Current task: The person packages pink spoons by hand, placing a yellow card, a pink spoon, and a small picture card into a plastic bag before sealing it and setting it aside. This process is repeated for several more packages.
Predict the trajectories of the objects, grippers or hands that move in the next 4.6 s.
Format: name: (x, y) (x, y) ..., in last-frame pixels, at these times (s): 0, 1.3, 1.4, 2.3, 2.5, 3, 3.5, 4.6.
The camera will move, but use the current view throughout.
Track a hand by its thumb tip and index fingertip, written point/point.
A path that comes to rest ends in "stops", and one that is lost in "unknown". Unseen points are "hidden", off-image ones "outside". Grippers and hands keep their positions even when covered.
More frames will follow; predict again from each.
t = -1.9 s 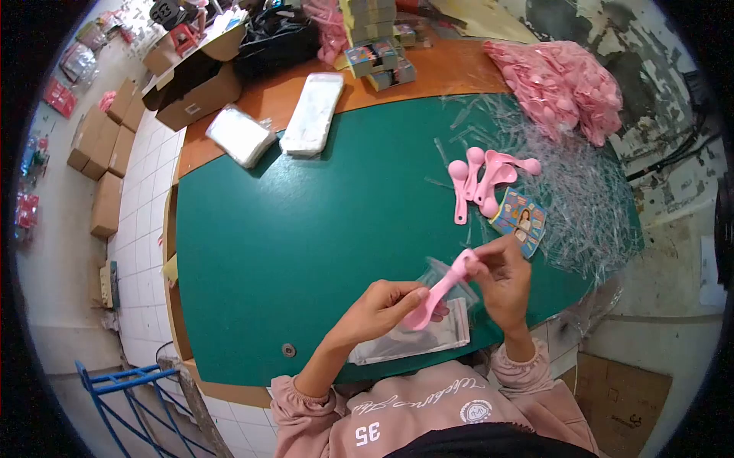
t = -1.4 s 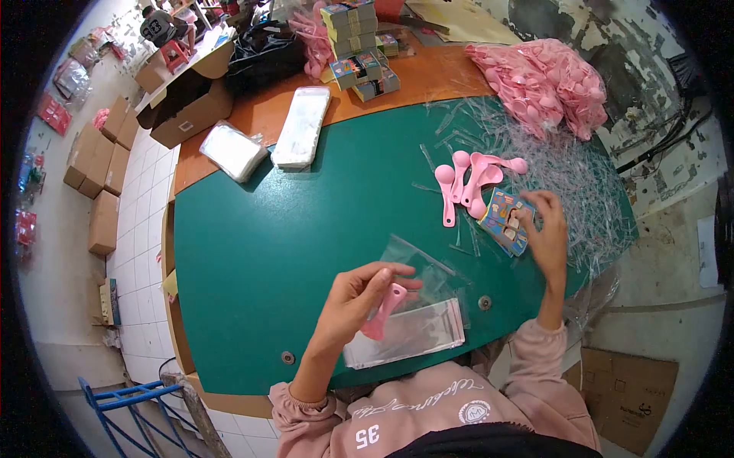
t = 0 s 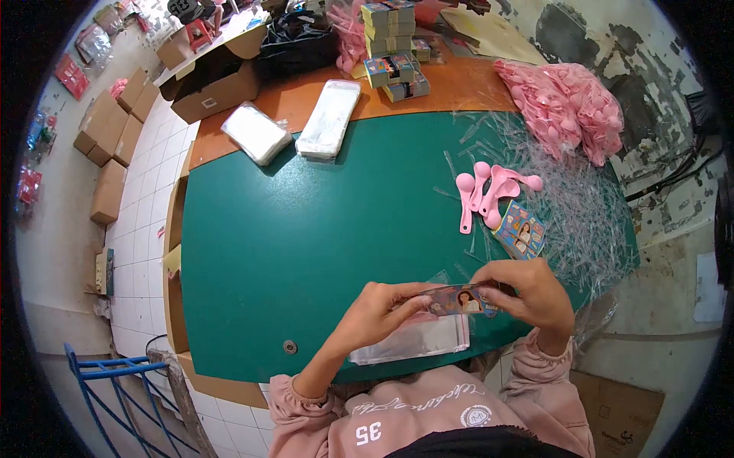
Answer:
pink plastic spoon: hidden (426, 295) (427, 276) (405, 296) (405, 298) (403, 300) (401, 293) (408, 311)
clear plastic bag: (422, 305) (437, 289) (429, 272) (390, 278) (390, 280) (384, 282) (385, 276) (389, 293)
picture card with yellow back: (459, 301) (425, 283) (416, 259) (385, 265) (384, 269) (380, 271) (382, 264) (386, 282)
left hand: (426, 297)/(434, 290) (384, 296)/(374, 260) (387, 300)/(371, 267) (377, 344)/(361, 309) (388, 355)/(364, 310) (384, 321)/(363, 284) (385, 318)/(396, 307) (382, 337)/(381, 326)
right hand: (485, 294)/(479, 284) (451, 285)/(453, 272) (442, 277)/(447, 263) (394, 342)/(399, 329) (399, 350)/(403, 336) (400, 353)/(406, 342) (578, 208)/(578, 196) (421, 325)/(422, 317)

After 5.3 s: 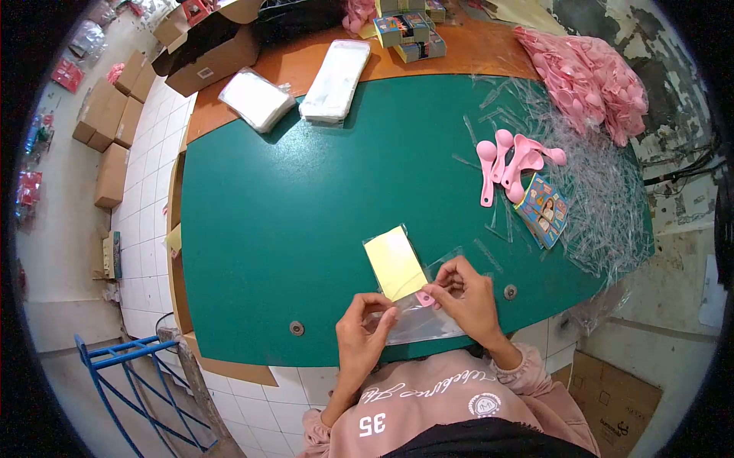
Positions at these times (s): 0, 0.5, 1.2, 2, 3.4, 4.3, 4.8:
pink plastic spoon: (423, 295) (420, 294) (433, 312) hidden hidden hidden hidden
clear plastic bag: (399, 270) (398, 265) (405, 279) (175, 248) hidden hidden hidden
picture card with yellow back: (396, 263) (395, 258) (403, 274) (174, 246) hidden hidden hidden
pink plastic spoon: (486, 172) (486, 172) (486, 172) (479, 165) (491, 245) (431, 301) (417, 321)
clear plastic bag: hidden hidden hidden (432, 279) (437, 263) (453, 288) (446, 294)
left hand: (394, 309)/(386, 304) (395, 304)/(379, 299) (400, 298)/(370, 274) (172, 257)/(172, 261) (437, 267)/(432, 253) (450, 278)/(464, 287) (438, 289)/(457, 287)
right hand: (427, 285)/(439, 283) (422, 288)/(426, 265) (427, 293)/(425, 284) (487, 193)/(494, 181) (524, 237)/(529, 226) (502, 331)/(458, 289) (572, 210)/(573, 197)

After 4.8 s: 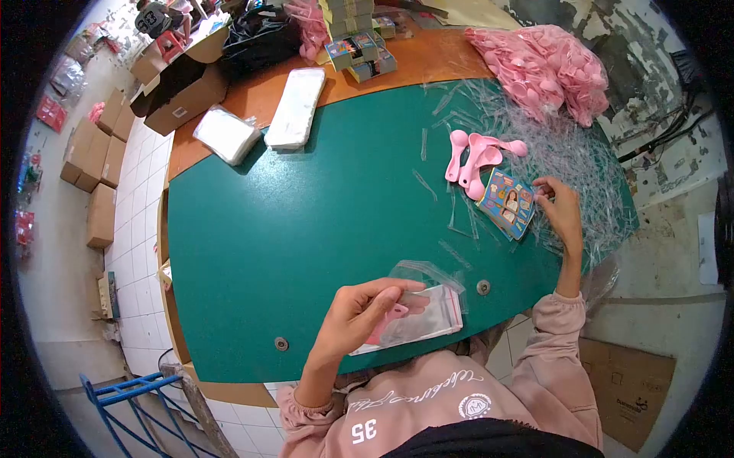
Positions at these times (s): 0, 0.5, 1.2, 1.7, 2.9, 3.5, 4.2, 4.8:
pink plastic spoon: (384, 323) (378, 323) (382, 324) (377, 326) (381, 325) (365, 288) (377, 276) (382, 232)
clear plastic bag: (413, 295) (404, 295) (406, 296) (395, 300) (393, 301) (381, 260) (387, 266) (391, 223)
picture card with yellow back: (507, 203) (507, 203) (507, 203) (507, 203) (508, 200) (464, 208) (386, 247) (377, 217)
left hand: (396, 290)/(418, 286) (388, 290)/(409, 285) (392, 295)/(413, 290) (386, 298)/(406, 292) (385, 298)/(405, 289) (381, 241)/(397, 244) (379, 248)/(360, 201) (351, 239)/(341, 211)
right hand: (538, 198)/(537, 185) (536, 193)/(534, 183) (570, 162)/(573, 149) (597, 152)/(591, 142) (527, 191)/(529, 176) (487, 195)/(481, 184) (388, 255)/(400, 237) (406, 219)/(412, 215)

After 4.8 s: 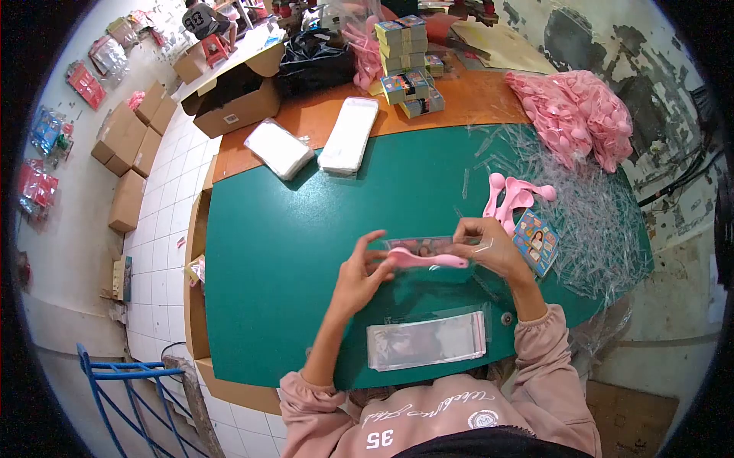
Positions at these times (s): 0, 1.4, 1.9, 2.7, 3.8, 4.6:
pink plastic spoon: (427, 260) (425, 260) (425, 260) (406, 279) (409, 284) (423, 281)
clear plastic bag: (434, 253) (411, 256) (411, 256) (403, 262) (401, 267) (411, 266)
picture card with yellow back: (422, 246) (400, 240) (400, 240) (402, 248) (397, 254) (406, 254)
left hand: (396, 263)/(388, 237) (401, 307)/(396, 283) (397, 307)/(383, 280) (395, 316)/(384, 283) (393, 303)/(404, 287) (400, 306)/(402, 293)
right hand: (448, 251)/(453, 248) (447, 273)/(445, 259) (441, 266)/(446, 240) (413, 320)/(411, 303) (563, 183)/(561, 182) (441, 297)/(441, 284)

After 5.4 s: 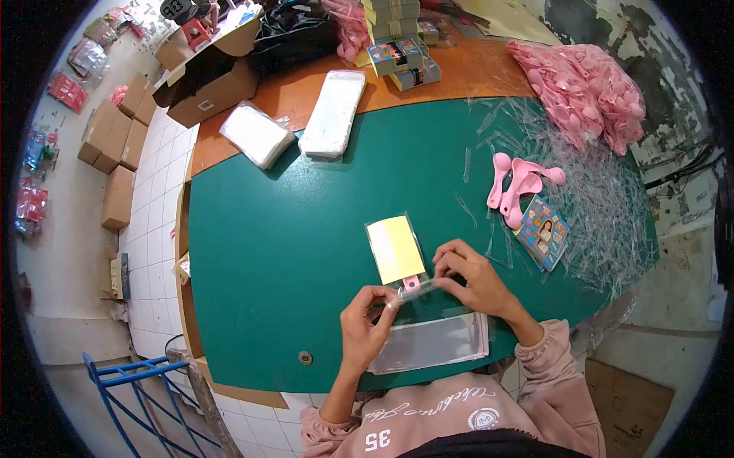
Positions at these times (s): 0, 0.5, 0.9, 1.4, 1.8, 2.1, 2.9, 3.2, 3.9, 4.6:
pink plastic spoon: (411, 281) (414, 282) (418, 288) (417, 285) (415, 286) (417, 288) (416, 291) (253, 288) hidden hidden
clear plastic bag: (398, 258) (404, 261) (413, 263) (414, 261) (409, 256) (408, 258) (405, 261) (237, 270) hidden hidden
picture card with yellow back: (395, 248) (398, 249) (410, 251) (409, 249) (407, 249) (407, 252) (404, 255) (231, 265) hidden hidden
pink plastic spoon: (513, 184) (513, 184) (513, 184) (513, 184) (513, 184) (513, 184) (513, 184) (513, 184) (512, 168) (497, 206)
clear plastic bag: hidden hidden hidden hidden hidden hidden hidden hidden (451, 325) (436, 292)
left hand: (396, 303)/(394, 297) (397, 303)/(395, 298) (401, 306)/(398, 300) (401, 304)/(398, 299) (399, 302)/(394, 297) (404, 300)/(397, 297) (401, 298)/(394, 277) (239, 295)/(225, 277) (452, 319)/(450, 304) (429, 293)/(426, 276)
right hand: (436, 291)/(437, 275) (438, 287)/(431, 265) (434, 274)/(434, 256) (447, 283)/(439, 250) (438, 297)/(437, 284) (435, 285)/(435, 283) (437, 276)/(432, 264) (504, 223)/(506, 213) (507, 196)/(506, 187) (537, 205)/(536, 193)

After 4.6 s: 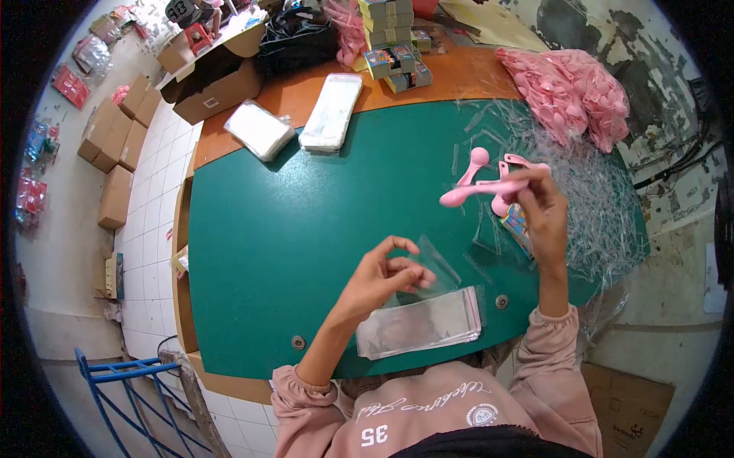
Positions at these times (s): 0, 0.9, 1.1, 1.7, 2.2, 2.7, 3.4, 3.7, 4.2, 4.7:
pink plastic spoon: (482, 189) (447, 259) (446, 262) (439, 245) (414, 275) (389, 292) (393, 290) (397, 296) stops
clear plastic bag: (427, 270) (426, 278) (426, 281) (417, 278) (415, 277) (402, 267) (413, 268) (414, 280) stops
picture card with yellow back: (516, 227) (516, 227) (516, 227) (516, 227) (516, 227) (516, 227) (494, 226) (456, 262) (459, 272) (425, 270)
left hand: (420, 270)/(417, 255) (422, 269)/(426, 260) (420, 270)/(426, 262) (416, 261)/(420, 251) (411, 265)/(423, 269) (395, 245)/(421, 252) (416, 247)/(432, 254) (422, 257)/(431, 270) (417, 268)/(431, 267) (420, 268)/(416, 225)
right hand: (519, 185)/(517, 174) (469, 256)/(468, 229) (460, 259)/(454, 231) (487, 216)/(478, 201) (442, 248)/(443, 242) (483, 251)/(475, 226) (522, 219)/(525, 202) (480, 242)/(478, 233) (481, 259)/(478, 246) (426, 268)/(421, 252)

